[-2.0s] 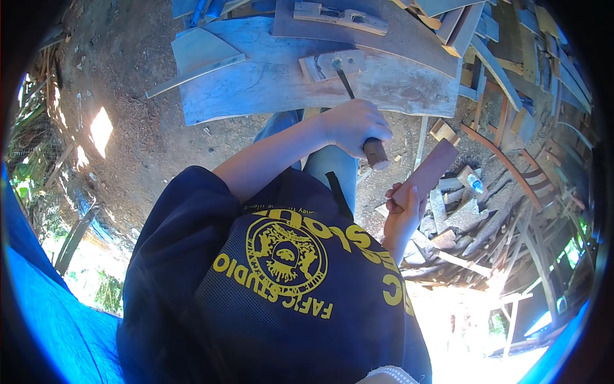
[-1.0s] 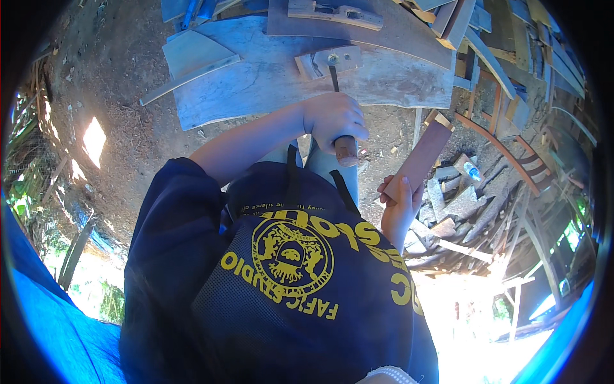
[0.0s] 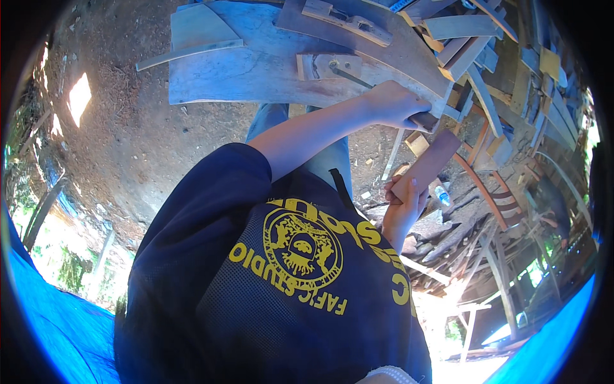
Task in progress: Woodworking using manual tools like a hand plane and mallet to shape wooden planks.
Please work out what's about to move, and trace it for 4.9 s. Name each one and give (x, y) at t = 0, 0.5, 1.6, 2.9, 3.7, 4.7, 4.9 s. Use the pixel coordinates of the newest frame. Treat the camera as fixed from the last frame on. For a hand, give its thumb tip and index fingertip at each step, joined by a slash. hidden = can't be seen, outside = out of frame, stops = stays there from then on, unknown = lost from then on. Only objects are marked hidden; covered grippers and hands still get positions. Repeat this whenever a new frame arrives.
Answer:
chisel with wooden handle: (382, 97) (391, 86) (389, 88) (393, 87) (392, 71) (393, 62) (392, 62)
reddish wooden mallet block: (426, 167) (438, 157) (518, 181) (481, 159) (469, 142) (546, 164) (496, 93)
left hand: (413, 127)/(419, 111) (426, 112)/(428, 94) (421, 111)/(420, 100) (424, 117)/(423, 102) (430, 88)/(423, 70) (434, 72)/(423, 55) (433, 72)/(424, 57)
right hand: (414, 179)/(415, 173) (433, 172)/(432, 166) (501, 175)/(494, 170) (478, 172)/(466, 166) (467, 160)/(462, 152) (515, 149)/(509, 138) (484, 124)/(487, 115)

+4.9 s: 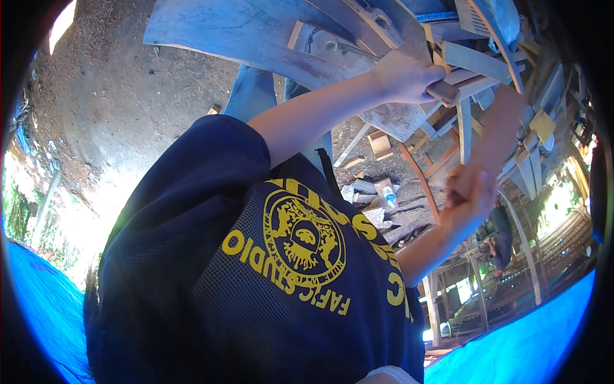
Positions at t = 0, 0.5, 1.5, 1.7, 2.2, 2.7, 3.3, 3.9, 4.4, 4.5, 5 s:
chisel with wooden handle: (398, 68) (399, 69) (397, 71) (397, 70) (392, 65) (386, 72) (275, 37) (271, 38) (275, 67) (285, 71) (336, 82)
reddish wooden mallet block: (491, 142) (511, 190) (514, 181) (460, 133) (499, 158) (464, 169) (424, 160) (404, 157) (403, 144) (405, 142) (413, 139)
small wooden workpiece with carved hole: (323, 42) (323, 42) (323, 42) (323, 42) (323, 42) (323, 42) (315, 39) (309, 44) (313, 46) (320, 48) (333, 37)
left hand: (435, 95)/(433, 77) (436, 97)/(433, 82) (435, 95)/(432, 82) (437, 95)/(431, 82) (428, 88)/(426, 76) (417, 105)/(417, 94) (329, 41)/(318, 16) (307, 41)/(287, 31) (309, 41)/(296, 37) (315, 44)/(303, 44) (323, 43)/(323, 50)
right hand: (469, 165)/(473, 156) (504, 188)/(495, 172) (503, 177)/(488, 169) (460, 152)/(454, 150) (501, 167)/(487, 160) (466, 178)/(454, 172) (423, 175)/(415, 172) (402, 170)/(394, 169) (398, 157)/(391, 157) (401, 155)/(394, 158) (408, 154)/(403, 156)

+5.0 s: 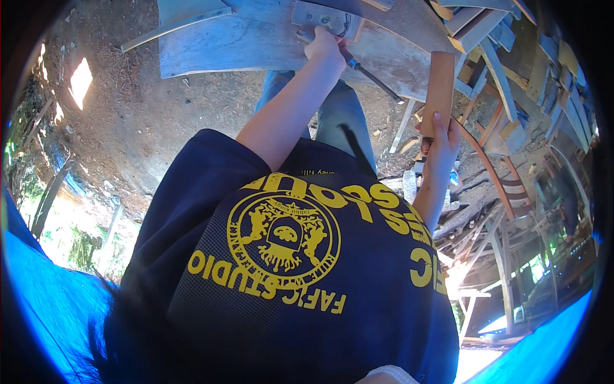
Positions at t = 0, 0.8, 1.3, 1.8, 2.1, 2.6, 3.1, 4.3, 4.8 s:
chisel with wooden handle: (349, 61) (286, 49) (288, 46) (377, 60) (377, 52) (385, 49) stops
reddish wooden mallet block: (438, 95) (494, 343) (456, 379) (429, 382) (431, 380) (437, 380) (444, 380) (454, 375) (453, 372)
left hand: (321, 28)/(326, 36) (318, 24)/outside (320, 26)/outside (413, 97)/(414, 89) (415, 89)/(417, 79) (423, 80)/(427, 72) (426, 76)/(430, 66) (428, 75)/(434, 64) (428, 78)/(430, 68)
right hand: (438, 111)/(435, 116) (471, 332)/(463, 336) (422, 359)/(418, 358) (412, 367)/(397, 376) (411, 359)/(390, 377) (406, 342)/(390, 359) (408, 331)/(395, 349) (411, 331)/(406, 347) (416, 344)/(404, 358)

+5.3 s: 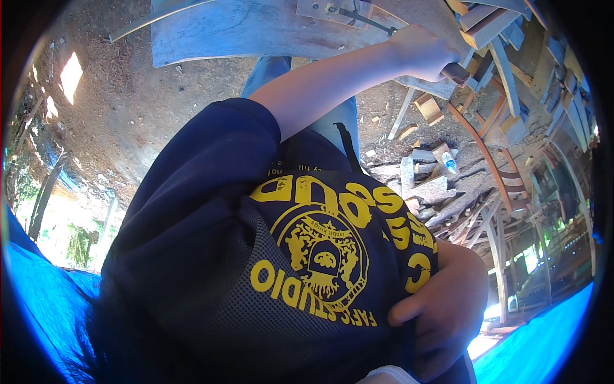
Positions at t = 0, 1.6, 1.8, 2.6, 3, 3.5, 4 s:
chisel with wooden handle: (401, 36) (402, 40) (402, 42) (399, 40) (400, 43) (390, 42) (381, 42)
reddish wooden mallet block: (460, 370) (532, 220) (481, 105) (470, 105) (473, 119) (443, 110) (447, 114)
left hand: (441, 72)/(442, 63) (438, 72)/(441, 64) (437, 75)/(441, 67) (433, 73)/(436, 66) (428, 73)/(433, 68) (424, 75)/(428, 70) (407, 72)/(413, 71)
right hand: (431, 339)/(413, 363) (532, 217)/(534, 197) (473, 136)/(478, 131) (468, 137)/(468, 130) (462, 137)/(464, 133) (444, 132)/(445, 129) (442, 128)/(437, 126)

